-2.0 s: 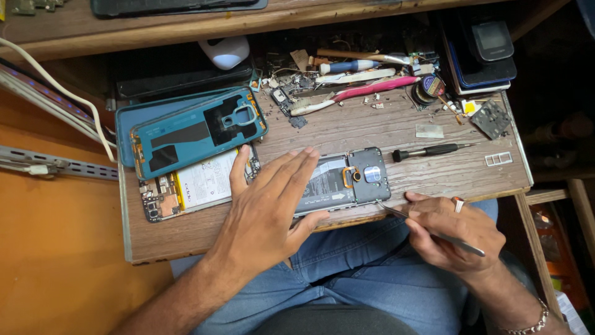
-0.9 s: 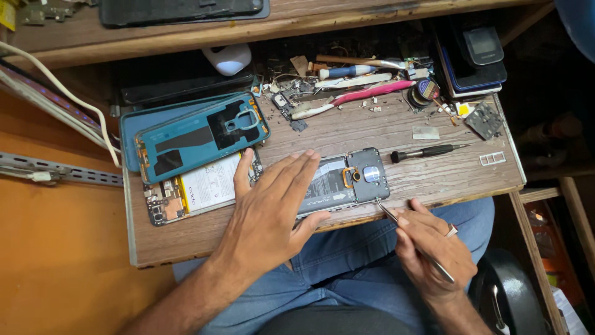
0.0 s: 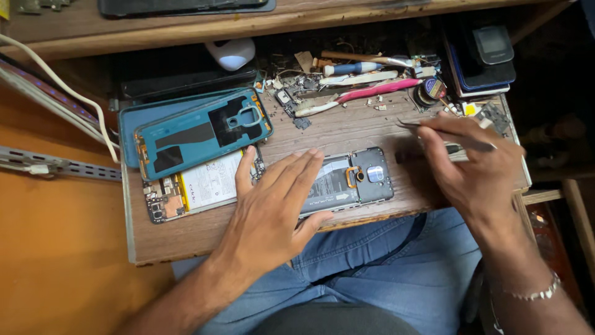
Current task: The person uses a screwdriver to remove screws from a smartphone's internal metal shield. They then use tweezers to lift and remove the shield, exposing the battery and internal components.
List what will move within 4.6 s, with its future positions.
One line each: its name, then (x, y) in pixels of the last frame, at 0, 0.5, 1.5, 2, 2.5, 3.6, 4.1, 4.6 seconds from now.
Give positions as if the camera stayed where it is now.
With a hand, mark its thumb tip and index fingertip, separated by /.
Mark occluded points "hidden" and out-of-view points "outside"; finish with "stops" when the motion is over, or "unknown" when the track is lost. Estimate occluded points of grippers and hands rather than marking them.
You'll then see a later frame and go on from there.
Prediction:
metal tweezers: (446, 136) (416, 236) (441, 167) (445, 143) (434, 131) (431, 145) (421, 145) (412, 145)
black precision screwdriver: (430, 152) (430, 152) (433, 150) (421, 127) (424, 135) stops
right hand: (424, 127)/(432, 120) (393, 222)/(398, 214) (413, 163)/(419, 154) (422, 144)/(420, 136) (413, 139)/(409, 136) (410, 152)/(407, 147) (397, 155)/(395, 154) (392, 155)/(390, 152)

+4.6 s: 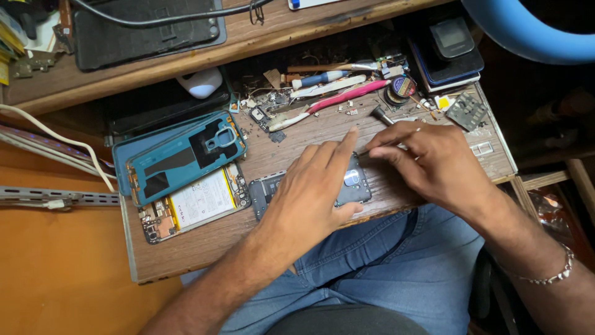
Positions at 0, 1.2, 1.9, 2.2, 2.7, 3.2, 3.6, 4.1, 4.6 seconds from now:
metal tweezers: (400, 141) (406, 144) (412, 153) (414, 153) (404, 139) (385, 153) (385, 151) (415, 128) (424, 125)
black internal phone shield: (352, 180) (352, 180) (352, 180) (352, 180) (352, 180) (353, 178) (353, 177) (377, 158) (384, 154)
left hand: (357, 213)/(351, 128) (358, 210)/(356, 126) (361, 215)/(353, 124) (361, 215)/(354, 124) (359, 217)/(348, 115) (360, 215)/(347, 109) (364, 212)/(343, 106) (326, 187)/(325, 136) (335, 187)/(324, 177)
right hand: (380, 153)/(379, 150) (392, 150)/(383, 147) (397, 161)/(390, 155) (398, 160)/(393, 154) (396, 151)/(385, 154) (362, 163)/(382, 172) (363, 164)/(367, 167) (393, 145)/(393, 147) (402, 140)/(404, 137)

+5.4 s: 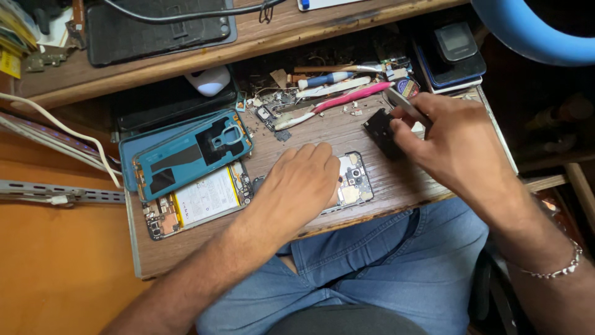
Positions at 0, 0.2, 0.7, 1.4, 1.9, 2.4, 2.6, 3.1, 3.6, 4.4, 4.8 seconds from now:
metal tweezers: (415, 113) (404, 112) (390, 140) (387, 153) (416, 125) (401, 112) (437, 99) (408, 181) hidden hidden (418, 136)
black internal phone shield: (385, 133) (379, 126) (378, 138) (369, 132) (379, 115) (357, 132) (349, 128) (298, 147) (283, 160) (281, 162) (291, 167)
left hand: (333, 190)/(326, 176) (332, 180)/(325, 173) (344, 124)/(345, 117) (330, 129)/(335, 121) (327, 163)/(322, 147) (337, 133)/(343, 109) (323, 133)/(334, 115) (272, 158)/(284, 141) (259, 174)/(267, 156) (257, 178)/(263, 157) (265, 178)/(272, 163)
right hand: (400, 124)/(406, 113) (389, 123)/(398, 110) (378, 149)/(381, 129) (377, 152)/(379, 141) (396, 124)/(396, 115) (374, 115)/(376, 108) (409, 103)/(399, 93) (410, 189)/(407, 147) (384, 164)/(380, 137) (383, 152)/(374, 148) (402, 146)/(409, 131)

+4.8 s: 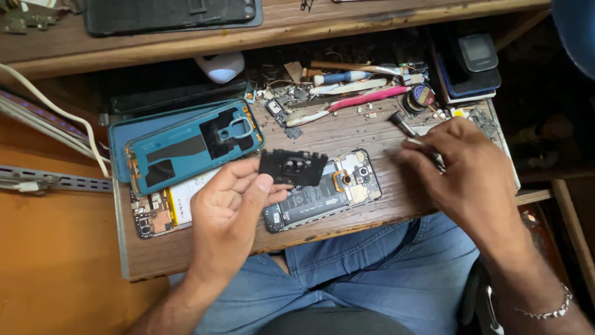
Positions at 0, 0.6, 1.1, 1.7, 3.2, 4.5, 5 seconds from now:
metal tweezers: (423, 146) (379, 129) (385, 158) (385, 118) (334, 135) stops
black internal phone shield: (293, 168) (292, 172) (305, 176) (305, 178) hidden (218, 130) (218, 130)
left hand: (264, 178)/(272, 162) (264, 186)/(268, 168) (278, 191)/(281, 175) (278, 191)/(281, 176) (290, 195)/(303, 186) (327, 231)/(305, 178) (326, 230)/(306, 178)
right hand: (406, 155)/(414, 141) (365, 131)/(372, 126) (379, 161)/(379, 154) (358, 135)/(389, 122) (322, 134)/(314, 122) (353, 209)/(354, 197) (348, 200)/(353, 190)

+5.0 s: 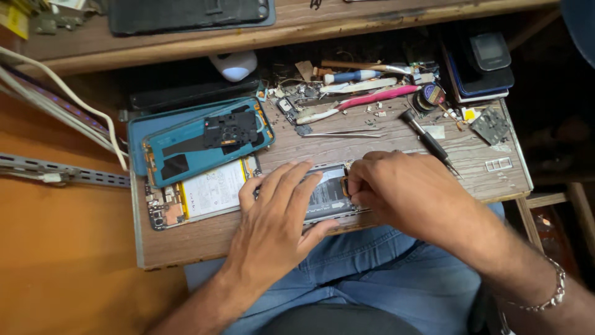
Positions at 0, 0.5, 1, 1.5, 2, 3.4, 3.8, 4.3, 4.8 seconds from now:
left hand: (333, 228)/(315, 176) (336, 226)/(321, 174) (339, 224)/(323, 173) (318, 216)/(242, 151) (274, 206)/(238, 145) (271, 204)/(255, 141) (334, 247)/(344, 202) (311, 227)/(321, 184) (311, 224)/(321, 181)
right hand: (356, 198)/(361, 189) (360, 194)/(365, 186) (369, 188)/(367, 179) (366, 196)/(371, 182) (367, 192)/(371, 179) (345, 187)/(353, 178) (351, 181)/(361, 171) (352, 187)/(365, 173) (352, 189)/(360, 176)

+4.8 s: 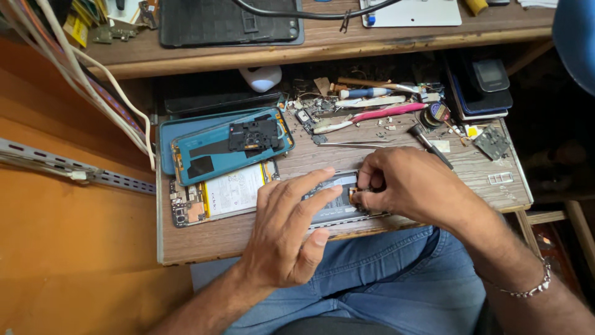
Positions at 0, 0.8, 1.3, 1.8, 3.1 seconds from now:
fingerprint sensor with orange flex cable: (354, 195) (292, 121) (235, 136) stops
left hand: (322, 230)/(333, 189) (350, 230)/(357, 213) (335, 234)/(326, 183) (322, 237)/(312, 171) (325, 234)/(310, 166)
right hand: (359, 199)/(367, 188) (299, 129)/(311, 114) (395, 204)/(397, 183) (362, 197)/(365, 188) (353, 191)/(351, 160)

